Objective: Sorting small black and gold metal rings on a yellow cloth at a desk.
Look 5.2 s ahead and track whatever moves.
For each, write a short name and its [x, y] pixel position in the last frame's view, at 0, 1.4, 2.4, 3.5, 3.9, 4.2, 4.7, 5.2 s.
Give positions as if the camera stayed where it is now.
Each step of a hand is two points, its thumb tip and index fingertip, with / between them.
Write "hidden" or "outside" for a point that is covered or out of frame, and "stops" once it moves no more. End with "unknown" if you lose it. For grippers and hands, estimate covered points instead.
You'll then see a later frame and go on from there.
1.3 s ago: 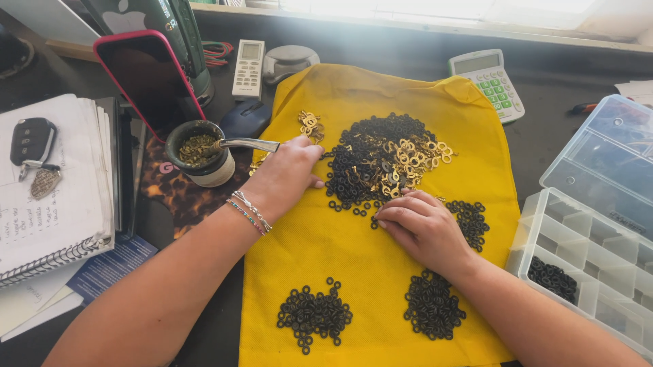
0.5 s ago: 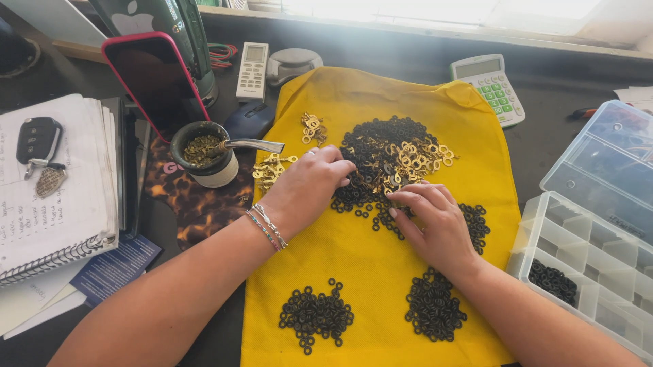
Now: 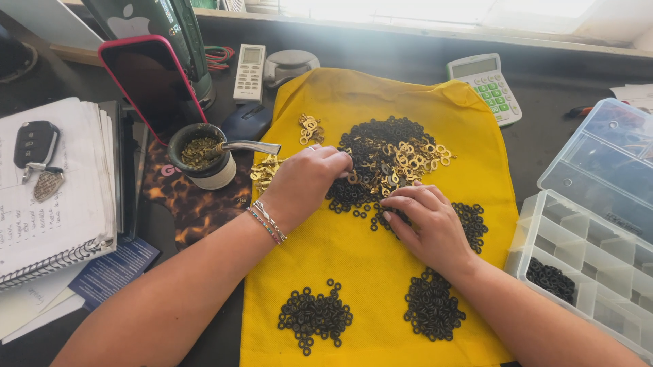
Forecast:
left hand: [344, 169]/[340, 170] [319, 156]/[317, 143] [346, 160]/[342, 163] [328, 146]/[338, 144] [343, 177]/[345, 171] [344, 157]/[350, 152] [347, 162]/[354, 156] [350, 167]/[346, 161]

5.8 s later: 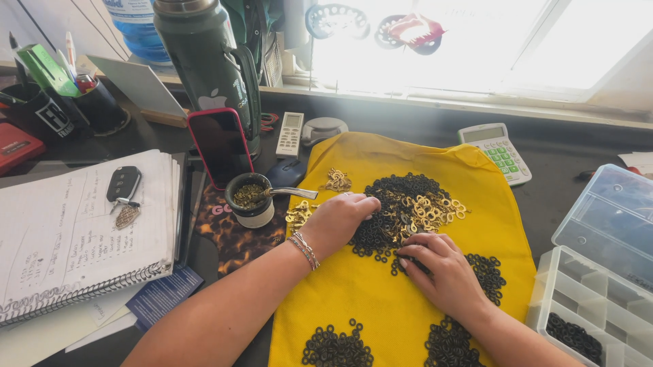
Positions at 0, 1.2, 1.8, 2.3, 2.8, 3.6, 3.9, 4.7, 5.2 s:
left hand: [360, 212]/[373, 212] [327, 238]/[322, 230] [321, 223]/[314, 220] [327, 253]/[326, 224] [367, 252]/[371, 220] [374, 250]/[380, 220] [375, 251]/[379, 220] [375, 251]/[379, 223] [401, 267]/[397, 252]
right hand: [403, 262]/[399, 253] [405, 263]/[401, 253] [405, 264]/[401, 253] [411, 260]/[405, 245] [414, 254]/[412, 243] [417, 253]/[417, 248] [475, 238]/[474, 232] [422, 254]/[418, 242] [415, 258]/[412, 245]

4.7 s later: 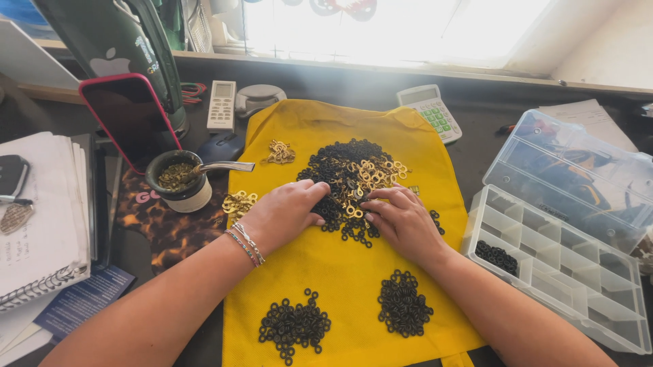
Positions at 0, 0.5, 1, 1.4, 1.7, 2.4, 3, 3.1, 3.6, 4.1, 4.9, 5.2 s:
left hand: [323, 219]/[324, 191] [348, 231]/[343, 217] [354, 228]/[347, 223] [295, 164]/[298, 165] [277, 165]/[286, 143] [336, 197]/[332, 199] [331, 188]/[333, 187] [331, 187]/[333, 185] [272, 148]/[274, 141] [318, 177]/[321, 171] [285, 156]/[289, 150] [266, 150]/[267, 134]
right hand: [368, 216]/[363, 205] [361, 221]/[357, 209] [360, 222]/[359, 217] [367, 212]/[360, 199] [367, 213]/[364, 204] [357, 225]/[353, 215] [360, 218]/[357, 213] [359, 218]/[357, 212] stops

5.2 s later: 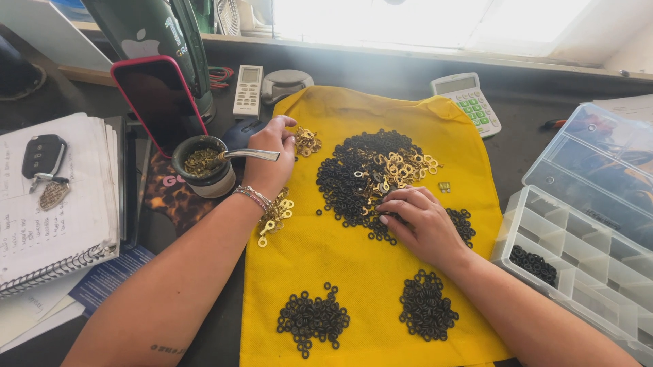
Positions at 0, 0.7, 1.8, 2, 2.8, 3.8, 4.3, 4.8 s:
small gold clasp: hidden hidden [348, 167] [329, 150] hidden hidden hidden hidden
gold ring clasp: hidden hidden hidden hidden hidden hidden [364, 184] [322, 144]
left hand: [291, 139]/[293, 121] [328, 182]/[330, 175] [343, 161]/[345, 155] [320, 148]/[325, 141] [364, 190]/[371, 179] [367, 189]/[362, 190] [365, 179]/[362, 177] [318, 141]/[317, 140]
right hand: [382, 218]/[379, 209] [385, 216]/[382, 206] [377, 226]/[370, 205] stops

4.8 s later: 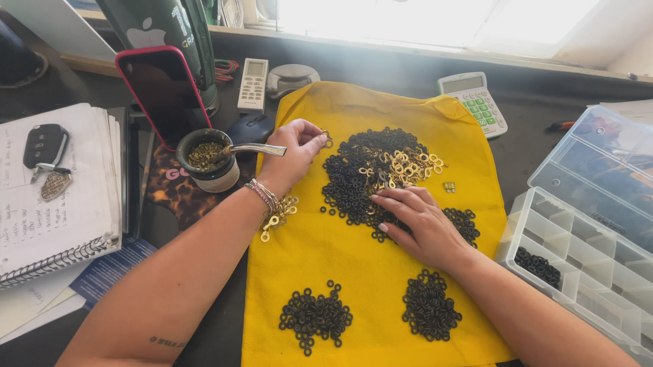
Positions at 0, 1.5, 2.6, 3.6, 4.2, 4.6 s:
left hand: [324, 137]/[323, 136] [313, 146]/[311, 141] [365, 179]/[361, 179] [381, 194]/[380, 193] [362, 171]/[365, 164] [302, 139]/[305, 120]
right hand: [380, 225]/[373, 199] [388, 213]/[383, 197] [394, 215]/[390, 192] [398, 205]/[395, 198] [397, 207]/[396, 200] [391, 214]/[388, 207]

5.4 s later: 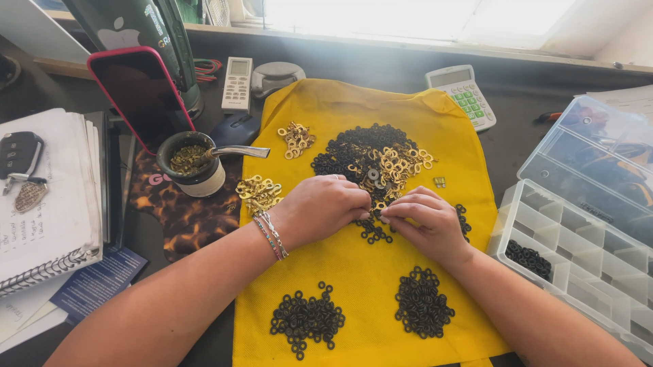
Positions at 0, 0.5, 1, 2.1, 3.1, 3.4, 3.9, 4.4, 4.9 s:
gold ring clasp: hidden hidden hidden [425, 213] [425, 213] [425, 213] [425, 219] [388, 220] hidden
left hand: [367, 211]/[357, 209] [367, 221]/[357, 209] [372, 214]/[374, 215] [317, 157]/[328, 154] [367, 203]/[371, 197] [370, 208]/[367, 204] [368, 206]/[368, 201] [385, 227]/[386, 220] [285, 139]/[294, 125]
right hand: [384, 216]/[381, 213] [420, 180]/[417, 168] [380, 220]/[377, 213] [465, 170]/[462, 159] [471, 181]/[471, 170] [425, 217]/[422, 207] [427, 215]/[425, 209] [393, 228]/[389, 220] [403, 213]/[402, 202]

